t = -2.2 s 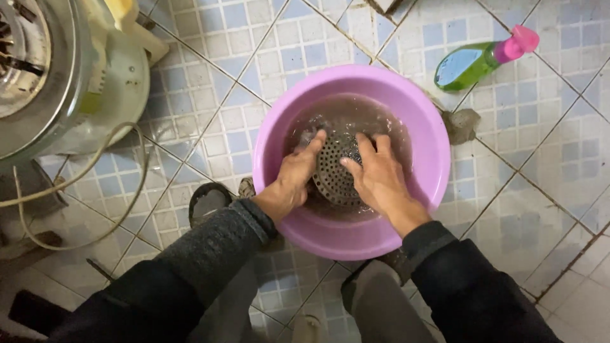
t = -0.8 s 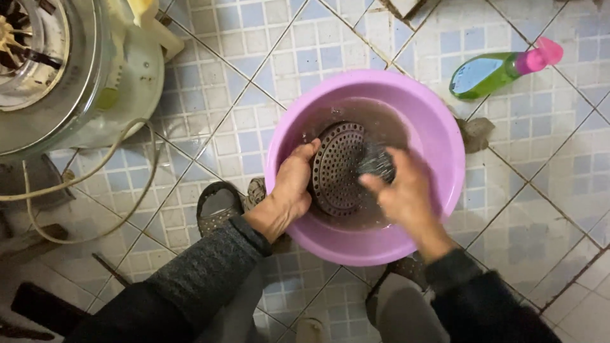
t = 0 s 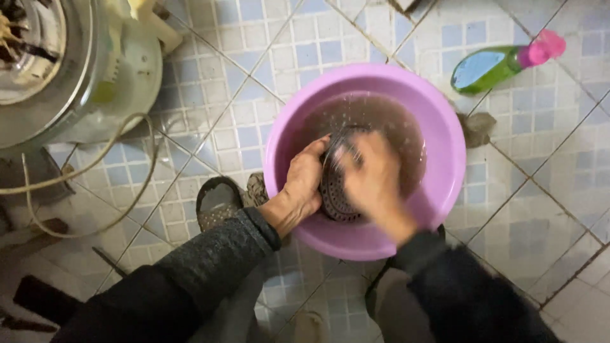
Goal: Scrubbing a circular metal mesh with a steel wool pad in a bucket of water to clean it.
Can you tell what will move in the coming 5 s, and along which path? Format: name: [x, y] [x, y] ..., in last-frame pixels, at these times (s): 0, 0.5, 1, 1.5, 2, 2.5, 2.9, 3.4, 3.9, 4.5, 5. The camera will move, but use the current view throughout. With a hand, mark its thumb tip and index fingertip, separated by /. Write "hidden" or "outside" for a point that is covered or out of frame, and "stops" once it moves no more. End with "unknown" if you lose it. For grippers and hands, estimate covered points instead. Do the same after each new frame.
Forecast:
round perforated metal disc: [342, 177] [345, 180] [334, 185] [337, 188] [342, 188] [336, 185] [333, 187] [336, 188] [339, 185] [331, 184] [340, 183]
steel wool pad: [350, 152] [356, 146] [356, 156] [353, 150] [358, 155] [360, 161] [335, 164] [345, 153] [376, 159] [342, 154] [360, 149]
left hand: [327, 143]/[331, 134] [330, 143]/[332, 139] [317, 142]/[324, 143] [326, 141]/[335, 154] [335, 144]/[346, 161] [343, 195]/[341, 152] [334, 214]/[315, 164] [336, 210]/[317, 161] [344, 192]/[323, 172] [308, 204]/[305, 180] [315, 206]/[309, 183]
right hand: [339, 151]/[347, 145] [351, 143]/[362, 136] [341, 170]/[362, 145] [346, 152]/[351, 141] [348, 156]/[356, 148] [347, 176]/[363, 152] [332, 174]/[334, 158] [341, 158]/[341, 146] [369, 160]/[384, 148] [335, 160]/[339, 147] [352, 152]/[358, 141]

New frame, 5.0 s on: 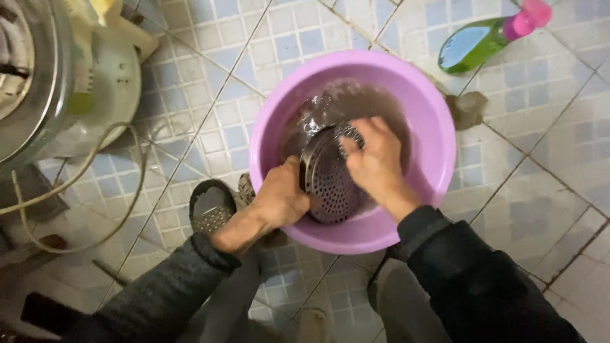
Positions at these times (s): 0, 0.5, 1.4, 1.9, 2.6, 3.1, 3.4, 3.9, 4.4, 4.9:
round perforated metal disc: [332, 175] [325, 176] [325, 178] [320, 170] [327, 178] [324, 176] [331, 173] [339, 180] [330, 153] [336, 151]
steel wool pad: [350, 139] [347, 151] [358, 144] [324, 175] [339, 140] [332, 146] [366, 148] [355, 148] [391, 133] [430, 138]
left hand: [307, 201]/[300, 178] [316, 191]/[313, 168] [315, 204]/[303, 184] [309, 196]/[294, 169] [307, 201]/[295, 172] [303, 194]/[299, 171] [318, 162]/[308, 165] [332, 142]/[322, 160] [303, 142]/[306, 133] [298, 145]/[294, 143]
right hand: [342, 143]/[347, 131] [337, 158]/[346, 136] [352, 146]/[358, 131] [316, 183]/[317, 167] [334, 143]/[339, 132] [324, 146]/[327, 138] [364, 164]/[366, 137] [350, 153]/[351, 140] [378, 139]/[392, 104] [437, 141]/[430, 120]

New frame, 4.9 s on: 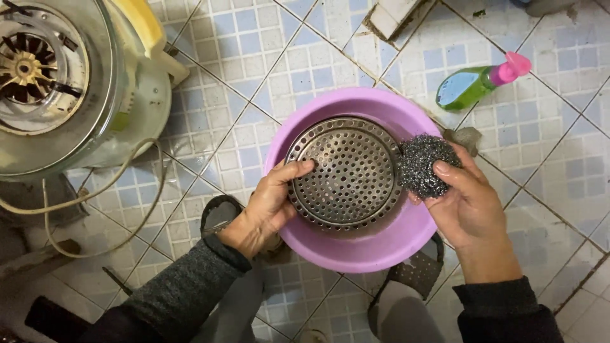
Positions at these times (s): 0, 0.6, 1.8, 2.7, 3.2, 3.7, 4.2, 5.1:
round perforated metal disc: [344, 173] [352, 197] [330, 200] [334, 197] [335, 200] [332, 200] stops
steel wool pad: [428, 166] [415, 176] [337, 169] [351, 161] [355, 164] [343, 178] [371, 171] [337, 180]
left hand: [310, 166]/[306, 164] [338, 199]/[336, 176] [330, 213]/[329, 173] [334, 217]/[330, 176] [334, 215]/[321, 170] [335, 213]/[327, 172] [323, 217]/[308, 186] [329, 224]/[325, 179]
right hand: [435, 168]/[428, 150] [400, 186]/[406, 152] [328, 169]/[335, 160] [341, 161]/[353, 150] [347, 166]/[355, 154] [335, 180]/[340, 170] [361, 175]/[376, 162] [331, 184]/[334, 175]

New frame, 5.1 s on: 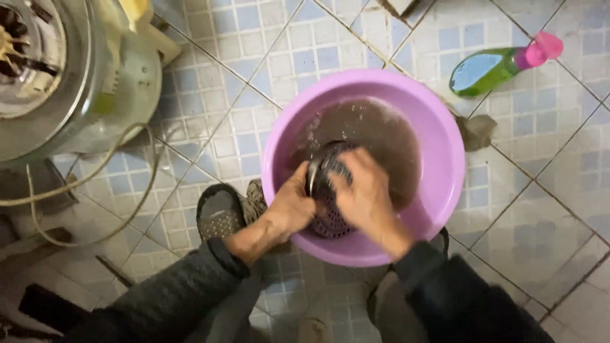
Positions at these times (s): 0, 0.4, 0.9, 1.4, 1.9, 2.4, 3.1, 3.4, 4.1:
steel wool pad: [337, 170] [351, 150] [365, 159] [327, 173] [333, 166] [369, 172] [329, 167] [331, 173] [347, 173]
left hand: [328, 217]/[324, 168] [328, 215]/[325, 170] [331, 216]/[320, 177] [322, 213]/[321, 171] [323, 209]/[310, 164] [317, 172]/[324, 176] [330, 214]/[327, 162] [326, 217]/[323, 160] [327, 215]/[325, 178]
right hand: [331, 174]/[334, 164] [344, 151]/[351, 141] [357, 170]/[370, 149] [324, 177]/[324, 161] [329, 175]/[331, 160] [363, 166]/[371, 164] [325, 171]/[325, 157] [326, 178]/[327, 165] [339, 177]/[348, 160]

